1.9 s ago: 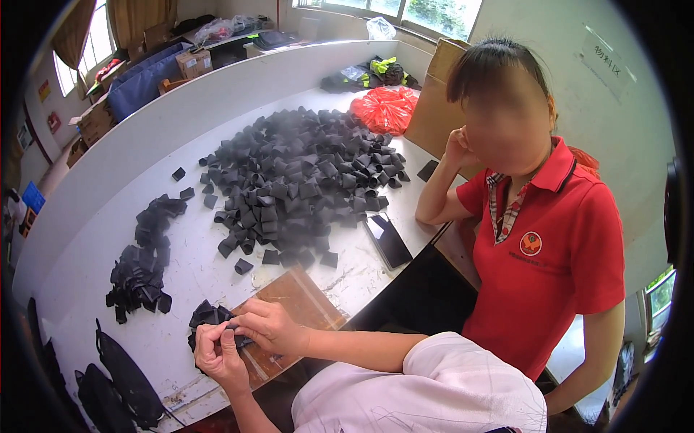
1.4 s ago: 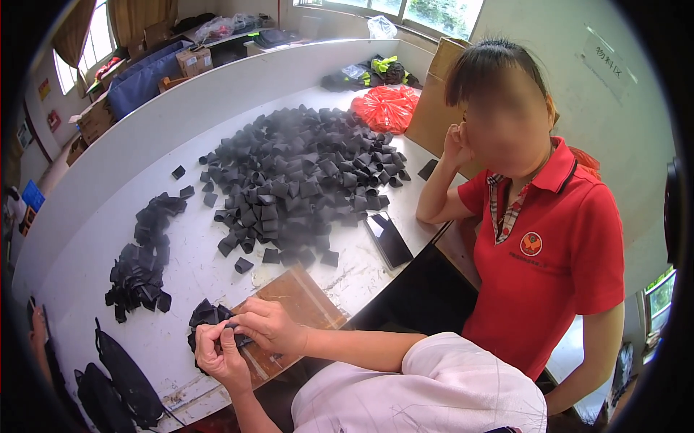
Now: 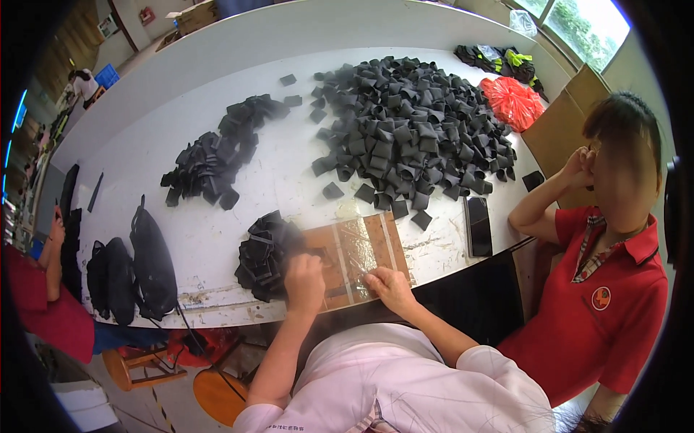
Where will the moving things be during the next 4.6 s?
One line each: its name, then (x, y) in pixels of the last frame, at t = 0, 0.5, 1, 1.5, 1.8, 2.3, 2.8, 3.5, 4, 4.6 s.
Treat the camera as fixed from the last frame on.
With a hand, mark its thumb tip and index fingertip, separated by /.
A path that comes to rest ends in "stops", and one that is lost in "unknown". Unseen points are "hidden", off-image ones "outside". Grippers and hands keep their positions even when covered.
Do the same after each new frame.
black fabric loop: (319, 255) (316, 258) (340, 278) hidden hidden hidden hidden (324, 251) (325, 252) (307, 249)
left hand: (319, 267)/(317, 264) (309, 262)/(305, 262) (325, 280)/(326, 277) (320, 281)/(322, 281) (323, 283)/(321, 284) (315, 280)/(313, 283) (315, 291)/(311, 284) (304, 248)/(308, 237) (313, 250)/(307, 234) (286, 252)/(286, 241)
right hand: (369, 277)/(372, 281) (366, 277)/(373, 282) (347, 289)/(351, 278) (327, 292)/(333, 285) (328, 292)/(332, 282) (331, 288)/(334, 284) (329, 287)/(330, 291) (329, 235)/(336, 250) (329, 236)/(332, 246) (325, 258)/(330, 245)

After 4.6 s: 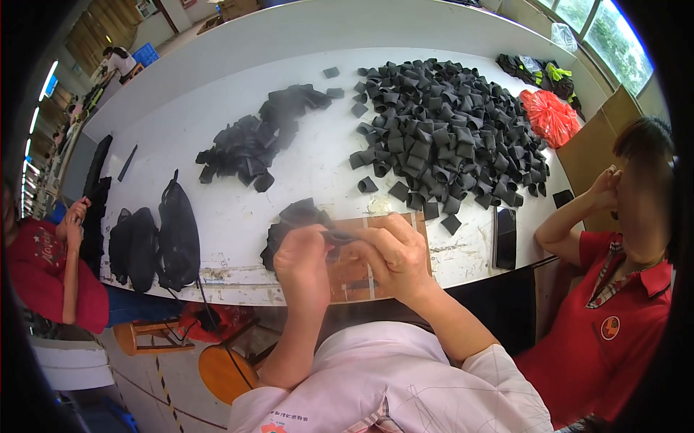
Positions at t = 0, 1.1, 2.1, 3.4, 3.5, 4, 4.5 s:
black fabric loop: (338, 236) (337, 243) (348, 256) hidden hidden hidden hidden
black fabric loop: hidden hidden hidden (337, 244) (338, 249) (341, 264) (342, 276)
left hand: (316, 237)/(318, 226) (338, 237)/(336, 239) (334, 249)/(332, 247) (326, 256)/(327, 255) (327, 260)/(328, 258) (333, 275)/(331, 272) (336, 278)/(333, 267)
right hand: (355, 247)/(361, 235) (353, 244)/(356, 238) (359, 252)/(363, 245) (389, 262)/(391, 265) (368, 280)/(375, 279) (348, 286)/(348, 274) (350, 272)/(354, 278)

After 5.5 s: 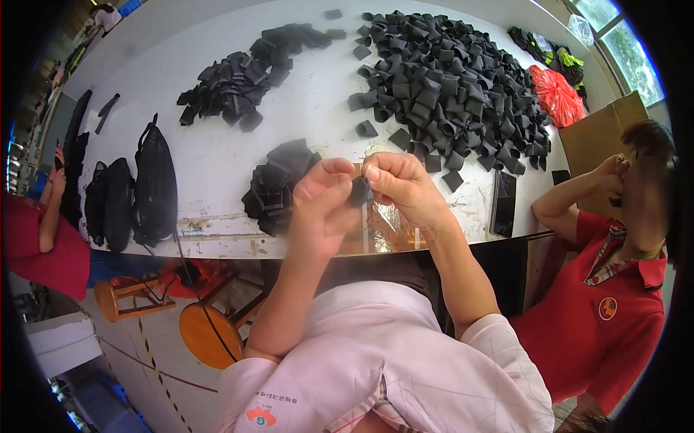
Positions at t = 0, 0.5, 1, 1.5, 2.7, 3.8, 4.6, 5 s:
black fabric loop: (360, 192) (368, 187) (347, 187) (365, 181) (350, 186) (377, 130) stops
left hand: (341, 180)/(351, 165) (359, 188)/(365, 171) (318, 181)/(323, 176) (357, 186)/(357, 175) (339, 184)/(340, 176) (340, 222)/(340, 213) (356, 219)/(353, 221) (349, 222)/(348, 207)
right hand: (369, 165)/(373, 188) (365, 206)/(382, 173) (363, 192)/(368, 181) (366, 188)/(362, 179) (367, 187)/(377, 185) (371, 213)/(364, 215) (362, 224)/(365, 217) (364, 215)/(362, 214)

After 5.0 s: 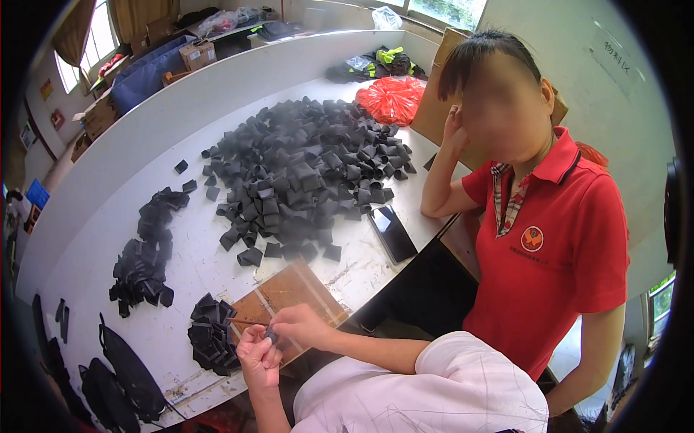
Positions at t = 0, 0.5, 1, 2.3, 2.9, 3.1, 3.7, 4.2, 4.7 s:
black fabric loop: (270, 334) (260, 344) (223, 326) (245, 321) (223, 333) (241, 322) (241, 318) hidden hidden
left hand: (266, 340)/(258, 330) (248, 348)/(238, 337) (201, 326)/(203, 311) (237, 327)/(220, 308) (209, 334)/(208, 336) (229, 326)/(227, 327) (234, 321)/(231, 319) (233, 315)/(229, 313) (220, 320)/(221, 320)
right hand: (276, 328)/(275, 328) (257, 336)/(266, 344) (222, 315)/(235, 324) (250, 326)/(249, 299) (243, 330)/(241, 321) (256, 321)/(254, 315) (245, 320)/(247, 314) (298, 291)/(300, 299) (283, 325)/(287, 326)

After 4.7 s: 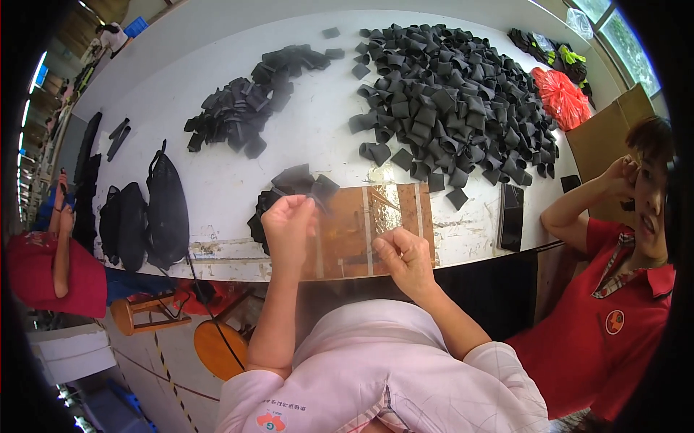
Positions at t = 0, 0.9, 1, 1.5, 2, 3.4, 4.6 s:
black fabric loop: (322, 191) (357, 244) (351, 241) (349, 226) (355, 220) (348, 219) (330, 210)
left hand: (311, 201)/(312, 201) (350, 254)/(346, 234) (348, 249)/(344, 233) (325, 224)/(331, 202) (340, 214)/(338, 193) (342, 221)/(342, 216) (337, 212)/(335, 215)
right hand: (379, 243)/(381, 245) (366, 244)/(368, 238) (365, 245)/(361, 244) (362, 206)/(363, 230) (362, 203)/(363, 211) (352, 228)/(360, 219) (396, 227)/(404, 232)

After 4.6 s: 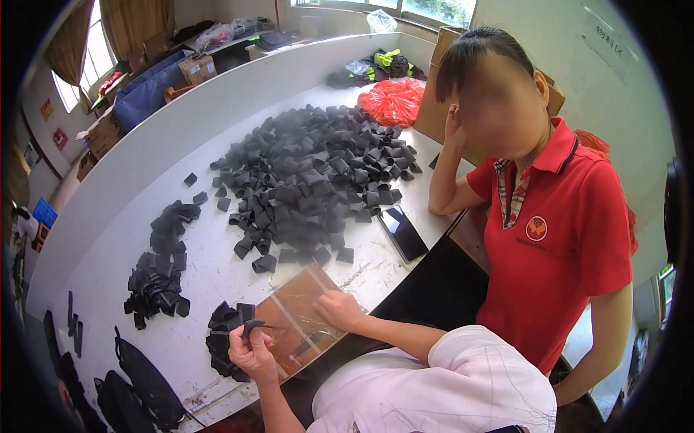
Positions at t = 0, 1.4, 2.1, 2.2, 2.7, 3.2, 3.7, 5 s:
black fabric loop: (252, 327) (229, 258) stops
black fabric loop: hidden hidden (259, 331) (262, 334) (278, 334) (280, 333) (278, 333) (286, 345)
left hand: (253, 326)/(255, 329) (252, 312)/(248, 312) (249, 340)/(249, 339) (255, 341)/(254, 341) (272, 341)/(271, 340) (272, 340)/(271, 342) (270, 339)/(271, 341) (278, 350)/(268, 341)

